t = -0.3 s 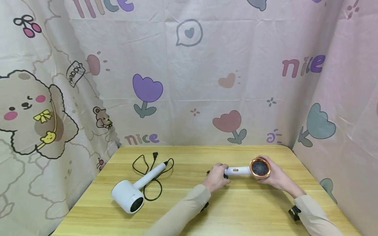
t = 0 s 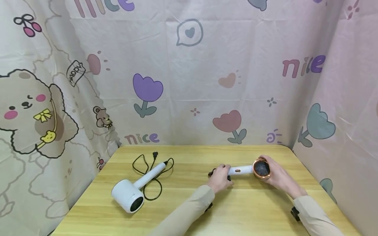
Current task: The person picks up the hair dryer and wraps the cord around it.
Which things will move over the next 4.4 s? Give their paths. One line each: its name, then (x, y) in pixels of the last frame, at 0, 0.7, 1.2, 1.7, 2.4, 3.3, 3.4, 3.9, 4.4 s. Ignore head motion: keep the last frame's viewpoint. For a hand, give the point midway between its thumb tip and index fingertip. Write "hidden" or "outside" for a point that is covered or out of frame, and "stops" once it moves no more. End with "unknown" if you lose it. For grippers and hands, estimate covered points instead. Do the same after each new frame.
white hair dryer with black cord: (137, 186) (137, 186) (137, 186) (137, 186) (137, 186) (137, 186) (137, 186) (137, 186) (145, 183)
left hand: (230, 178) (229, 180) (229, 177) (222, 174) (195, 174) (151, 173) (144, 174) (128, 182) (129, 180)
right hand: (258, 170) (255, 175) (255, 178) (249, 171) (228, 171) (218, 170) (218, 170) (211, 172) (207, 175)

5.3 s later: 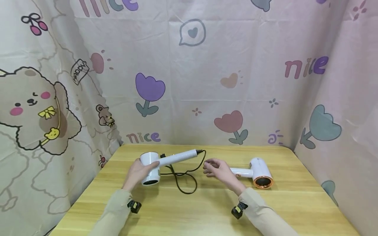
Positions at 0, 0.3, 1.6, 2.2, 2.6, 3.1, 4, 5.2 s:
white hair dryer with black cord: (162, 162) (167, 156) (170, 157) (171, 159) (168, 156) (170, 154) (170, 163) (167, 154)
left hand: (146, 164) (150, 155) (155, 151) (154, 153) (153, 152) (154, 151) (157, 157) (151, 154)
right hand: (200, 165) (202, 155) (199, 155) (196, 162) (199, 151) (202, 154) (204, 163) (200, 156)

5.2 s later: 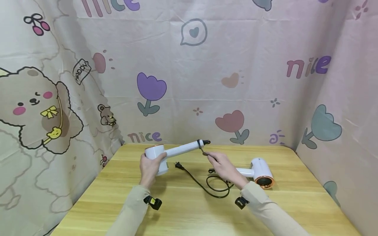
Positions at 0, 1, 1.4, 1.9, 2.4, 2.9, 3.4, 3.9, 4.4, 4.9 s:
white hair dryer with black cord: (168, 153) (170, 149) (177, 150) (180, 156) (178, 151) (176, 148) (171, 149) (174, 149) (180, 154) (180, 155)
left hand: (152, 154) (158, 147) (164, 148) (167, 152) (164, 147) (161, 146) (157, 149) (161, 151) (168, 154) (167, 151)
right hand: (201, 155) (214, 161) (216, 159) (216, 144) (209, 140) (209, 148) (209, 154) (214, 159) (218, 146) (213, 136)

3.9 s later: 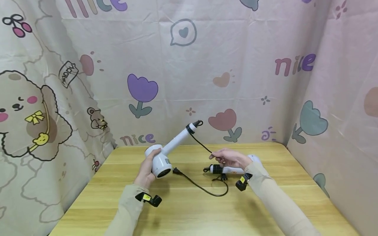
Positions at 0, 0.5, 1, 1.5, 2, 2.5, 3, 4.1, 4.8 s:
white hair dryer with black cord: (167, 149) (173, 155) (173, 156) (168, 151) (165, 142) (163, 134) (164, 136) (178, 149) (176, 144)
left hand: (155, 152) (161, 155) (160, 153) (154, 147) (149, 137) (144, 133) (149, 137) (165, 147) (160, 140)
right hand: (207, 158) (211, 145) (206, 136) (199, 129) (194, 123) (195, 129) (199, 136) (208, 130) (202, 132)

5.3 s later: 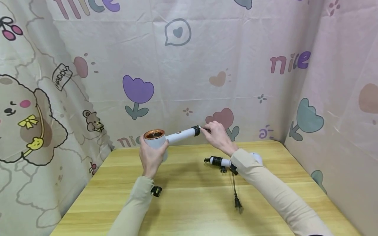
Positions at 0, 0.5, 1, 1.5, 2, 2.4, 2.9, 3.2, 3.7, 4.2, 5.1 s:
white hair dryer with black cord: (169, 140) (166, 139) (164, 139) (167, 141) (177, 153) (178, 157) (174, 151) (170, 144) (169, 144) (171, 147) (178, 153)
left hand: (153, 138) (150, 139) (153, 140) (156, 142) (167, 153) (165, 153) (157, 146) (152, 141) (154, 143) (159, 148) (168, 154)
right hand: (197, 131) (199, 132) (207, 134) (209, 136) (211, 129) (205, 129) (200, 134) (199, 135) (196, 141) (203, 143) (210, 141)

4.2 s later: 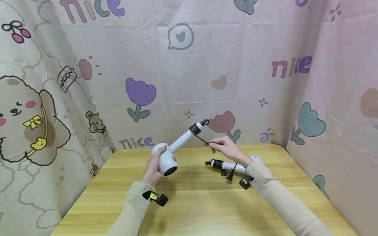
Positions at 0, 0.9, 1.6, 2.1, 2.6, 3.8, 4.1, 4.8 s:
white hair dryer with black cord: (172, 149) (179, 155) (181, 161) (178, 153) (173, 149) (175, 151) (181, 153) (185, 163)
left hand: (161, 149) (169, 155) (168, 158) (162, 151) (157, 149) (163, 152) (170, 156) (173, 159)
right hand: (205, 145) (211, 143) (204, 144) (202, 144) (201, 146) (214, 151) (221, 151) (213, 135)

